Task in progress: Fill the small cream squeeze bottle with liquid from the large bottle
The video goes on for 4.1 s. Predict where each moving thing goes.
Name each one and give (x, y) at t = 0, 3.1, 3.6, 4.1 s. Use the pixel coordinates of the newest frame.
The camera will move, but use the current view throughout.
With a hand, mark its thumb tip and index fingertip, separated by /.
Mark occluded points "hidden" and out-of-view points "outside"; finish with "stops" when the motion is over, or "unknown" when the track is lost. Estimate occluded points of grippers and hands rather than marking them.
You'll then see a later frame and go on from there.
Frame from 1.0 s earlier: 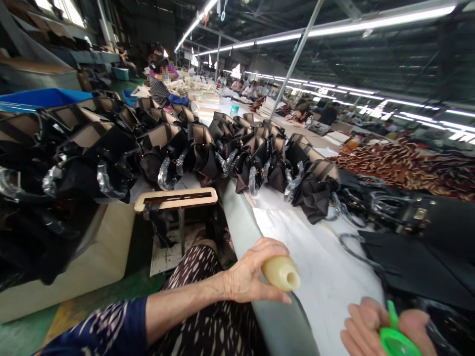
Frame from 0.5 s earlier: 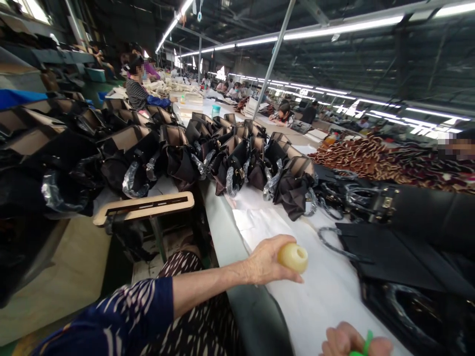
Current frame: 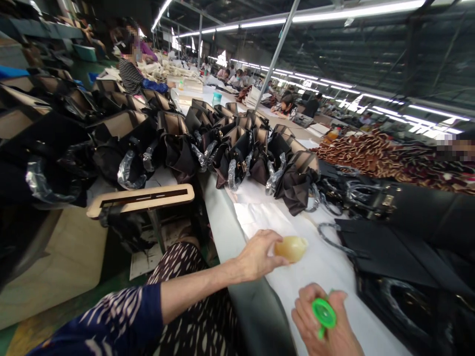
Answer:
green nozzle cap: hidden (176, 218) (154, 201) (151, 203)
left hand: (291, 272)/(286, 244) (174, 235)/(174, 220) (149, 250)/(154, 248) (149, 253)/(153, 256)

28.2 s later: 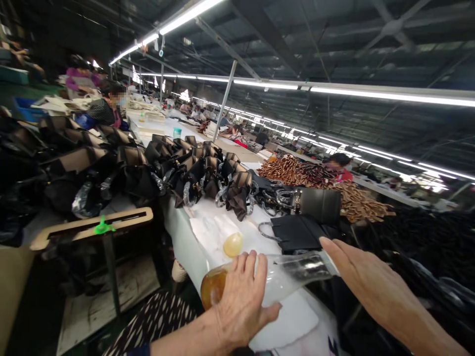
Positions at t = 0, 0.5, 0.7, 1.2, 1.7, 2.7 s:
large clear bottle: (263, 281) (243, 291) (245, 296) (256, 307) (248, 308) (232, 325)
left hand: (275, 308)/(264, 257) (251, 332)/(243, 275) (254, 334)/(244, 276) (257, 351)/(251, 291) (246, 347)/(245, 286) (193, 332)/(236, 336)
right hand: (344, 266)/(316, 242) (297, 247)/(296, 262) (290, 253)/(297, 265) (300, 258)/(304, 280) (290, 251)/(295, 274) (294, 240)/(270, 247)

